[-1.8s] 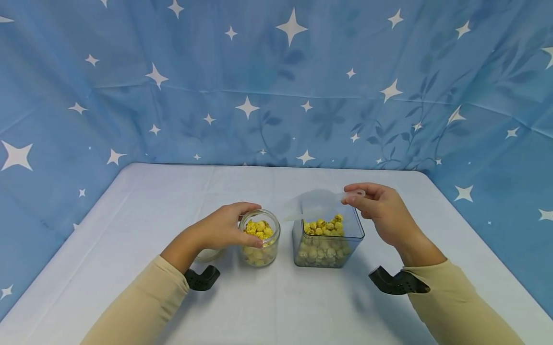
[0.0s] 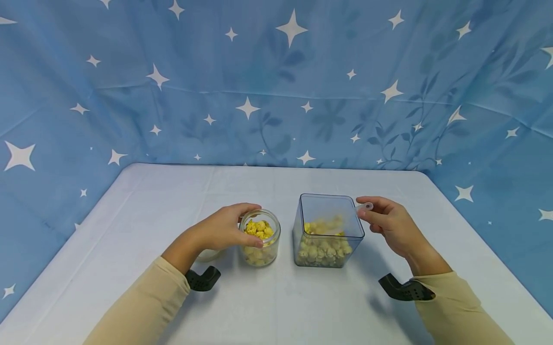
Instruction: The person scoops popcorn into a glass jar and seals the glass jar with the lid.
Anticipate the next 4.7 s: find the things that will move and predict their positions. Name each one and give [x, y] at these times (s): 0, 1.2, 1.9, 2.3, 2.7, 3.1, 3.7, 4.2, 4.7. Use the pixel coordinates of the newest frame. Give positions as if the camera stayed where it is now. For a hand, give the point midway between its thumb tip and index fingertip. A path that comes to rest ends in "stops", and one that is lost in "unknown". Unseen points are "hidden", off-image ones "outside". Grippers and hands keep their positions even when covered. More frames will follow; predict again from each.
beige round jar lid: [207, 255] [207, 255] [210, 247] [212, 245] [213, 238] [212, 231] [225, 217] [252, 224] [257, 227]
left hand: [267, 225] [211, 242] [211, 247] [212, 242] [213, 235] [210, 226] [230, 212] [258, 215] [263, 221]
right hand: [362, 208] [294, 226] [273, 232] [268, 229] [262, 229] stops

